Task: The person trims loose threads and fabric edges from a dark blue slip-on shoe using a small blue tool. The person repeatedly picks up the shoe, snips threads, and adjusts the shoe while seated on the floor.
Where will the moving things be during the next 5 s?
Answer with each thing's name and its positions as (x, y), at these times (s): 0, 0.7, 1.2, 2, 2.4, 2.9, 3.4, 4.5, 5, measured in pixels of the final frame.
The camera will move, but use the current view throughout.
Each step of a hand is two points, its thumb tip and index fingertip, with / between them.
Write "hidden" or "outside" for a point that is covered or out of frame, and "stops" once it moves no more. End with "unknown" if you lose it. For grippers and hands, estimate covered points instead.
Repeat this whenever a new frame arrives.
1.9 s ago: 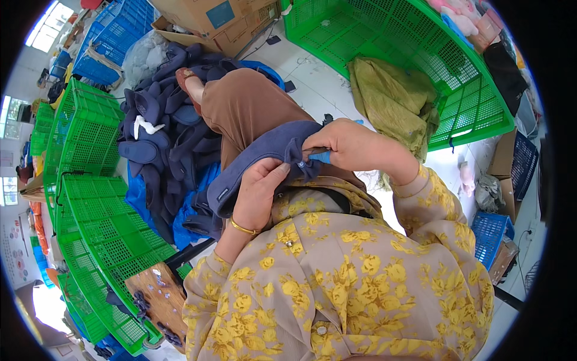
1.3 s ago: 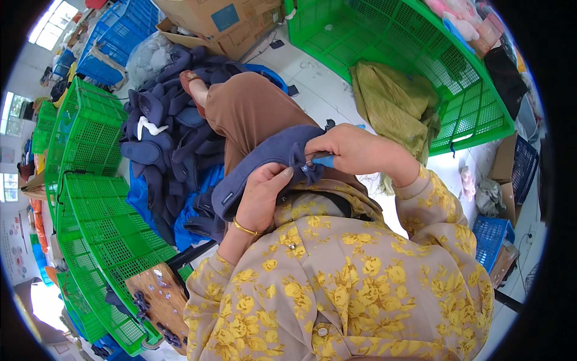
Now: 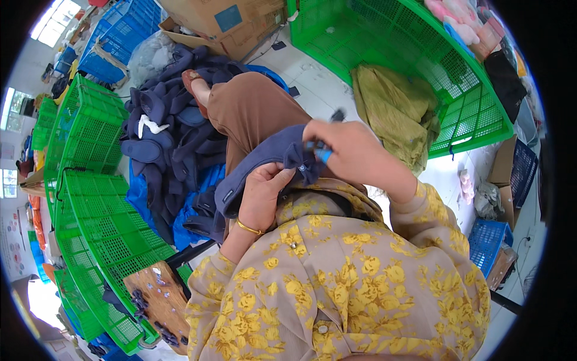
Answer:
dark blue slip-on shoe with bow: (266, 158) (254, 164) (254, 165) (251, 124) (290, 120) stops
small black thread snips: (330, 126) (292, 153) (298, 142) (353, 61) (496, 95) (318, 167) (320, 178) (316, 185) (313, 183)
sewing needle with dark thread: hidden hidden hidden (334, 74) (311, 129) (293, 168) (293, 179) hidden hidden
left hand: (294, 169)/(301, 167) (290, 174)/(296, 167) (297, 185)/(300, 172) (271, 185)/(259, 170) (287, 183)/(288, 175) (279, 187)/(272, 174) (278, 189)/(277, 182) stops
right hand: (322, 152)/(311, 143) (295, 178)/(282, 180) (307, 173)/(295, 173) (353, 68)/(345, 61) (502, 81)/(499, 77) (306, 173)/(302, 169) (324, 180)/(301, 173) (329, 184)/(300, 177) (319, 183)/(296, 176)

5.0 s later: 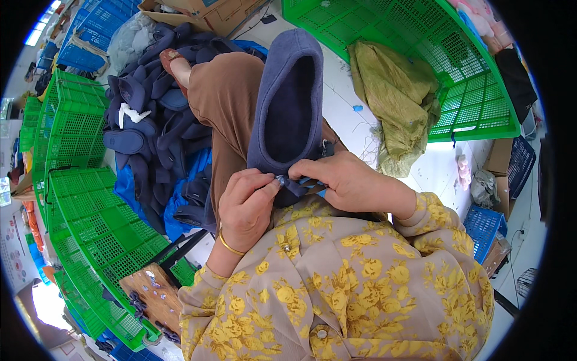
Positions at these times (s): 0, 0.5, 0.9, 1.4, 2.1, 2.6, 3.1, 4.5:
small black thread snips: (314, 182) (312, 178) (323, 152) (304, 169) (325, 171) (316, 179) (297, 170) (286, 171)
right hand: (321, 181)/(295, 175) (311, 180)/(299, 172) (302, 180)/(294, 167) (296, 180)/(291, 172) (309, 181)/(302, 172) (306, 186)/(300, 175) (305, 175)/(296, 169) (293, 175)/(268, 157)

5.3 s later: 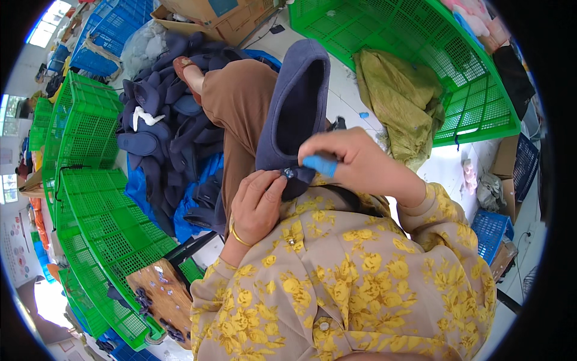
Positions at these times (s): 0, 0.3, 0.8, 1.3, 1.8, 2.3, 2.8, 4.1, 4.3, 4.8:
dark blue slip-on shoe with bow: (296, 112) (295, 112) (296, 111) (295, 111) (294, 111) (293, 109) (295, 111) (266, 128) (278, 135) (278, 145)
small black thread snips: (332, 135) (318, 172) (306, 177) (309, 173) (305, 175) (301, 171) (290, 166) (336, 134) (340, 137) (375, 136)
left hand: (276, 187)/(282, 176) (276, 189)/(283, 178) (277, 187)/(283, 181) (275, 184)/(271, 177) (279, 186)/(279, 180) (280, 184)/(277, 175) (282, 182)/(279, 176) (289, 148)/(280, 140) (279, 151)/(277, 144) (265, 112)/(262, 123)
right hand: (316, 160)/(304, 161) (327, 175)/(304, 170) (311, 182)/(308, 177) (316, 186)/(299, 173) (304, 183)/(296, 172) (303, 177)/(291, 163) (283, 173)/(283, 162) (313, 139)/(308, 136) (320, 139)/(315, 138) (355, 138)/(353, 135)

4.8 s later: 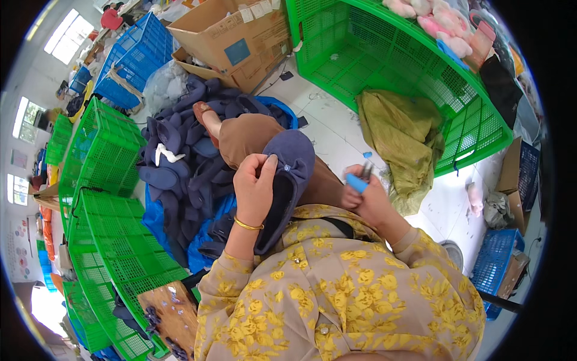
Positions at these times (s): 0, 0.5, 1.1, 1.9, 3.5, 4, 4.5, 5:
dark blue slip-on shoe with bow: (283, 185) (289, 186) (283, 188) (264, 197) (274, 196) stops
small black thread snips: (366, 173) (429, 167) (327, 151) (288, 185) (311, 183) (303, 182) stops
left hand: (273, 158)/(271, 167) (278, 163)/(275, 166) (275, 157)/(268, 169) (249, 167)/(247, 184) (264, 177)/(262, 176) stops
right hand: (349, 177)/(347, 174) (420, 160)/(422, 164) (307, 179)/(304, 166) (287, 193)/(288, 183) (314, 190)/(303, 181) (297, 187)/(292, 186) (302, 188)/(294, 188) (298, 183)/(294, 184)

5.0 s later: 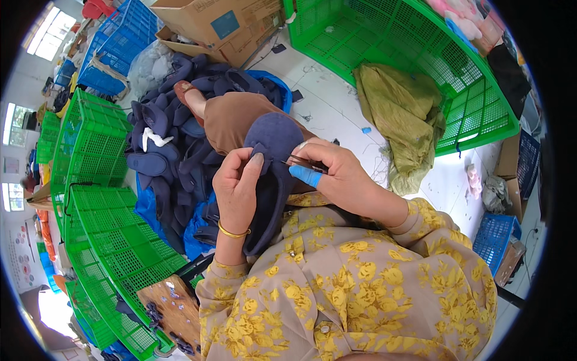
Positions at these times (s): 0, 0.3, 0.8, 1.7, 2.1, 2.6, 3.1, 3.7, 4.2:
dark blue slip-on shoe with bow: (270, 180) (271, 182) (270, 182) (272, 182) (272, 181) (276, 176) (278, 174) (277, 169) (274, 170)
small black thread snips: (308, 164) (303, 165) (299, 163) (308, 156) (309, 152) (302, 146) (413, 154) hidden (491, 324)
left hand: (258, 156)/(259, 157) (257, 156)/(260, 154) (257, 155)/(260, 153) (258, 157)/(266, 157) (261, 155)/(267, 156) (274, 160)/(279, 158) (276, 157)/(278, 158) (262, 156)/(266, 162) (269, 157)/(264, 163)
right hand: (301, 167)/(296, 168) (304, 174)/(290, 167) (301, 172)/(286, 164) (297, 171)/(282, 161) (294, 172)/(287, 155) (285, 164)/(279, 151) (273, 154)/(268, 147) unknown

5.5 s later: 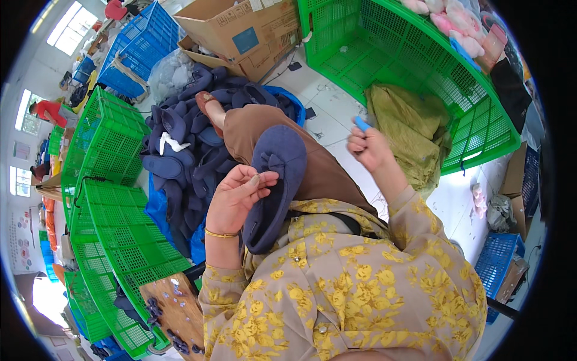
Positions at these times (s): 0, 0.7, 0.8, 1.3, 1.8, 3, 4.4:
dark blue slip-on shoe with bow: (275, 185) (281, 183) (280, 184) (280, 159) (273, 166) (280, 171) (283, 179)
small black thread snips: hidden (437, 121) (462, 111) (468, 310) (323, 160) (389, 115) (345, 160)
left hand: (253, 176)/(256, 174) (280, 168)/(260, 173) (280, 168)/(260, 173) (291, 172)/(284, 176) (287, 194)/(287, 195) (277, 184)/(275, 183) (275, 177)/(274, 177)
right hand: (358, 120)/(354, 119) (427, 117)/(424, 114) (464, 114)/(461, 107) (470, 327)/(464, 349) (313, 183)/(296, 178) (379, 104)/(375, 103) (327, 177)/(323, 162)

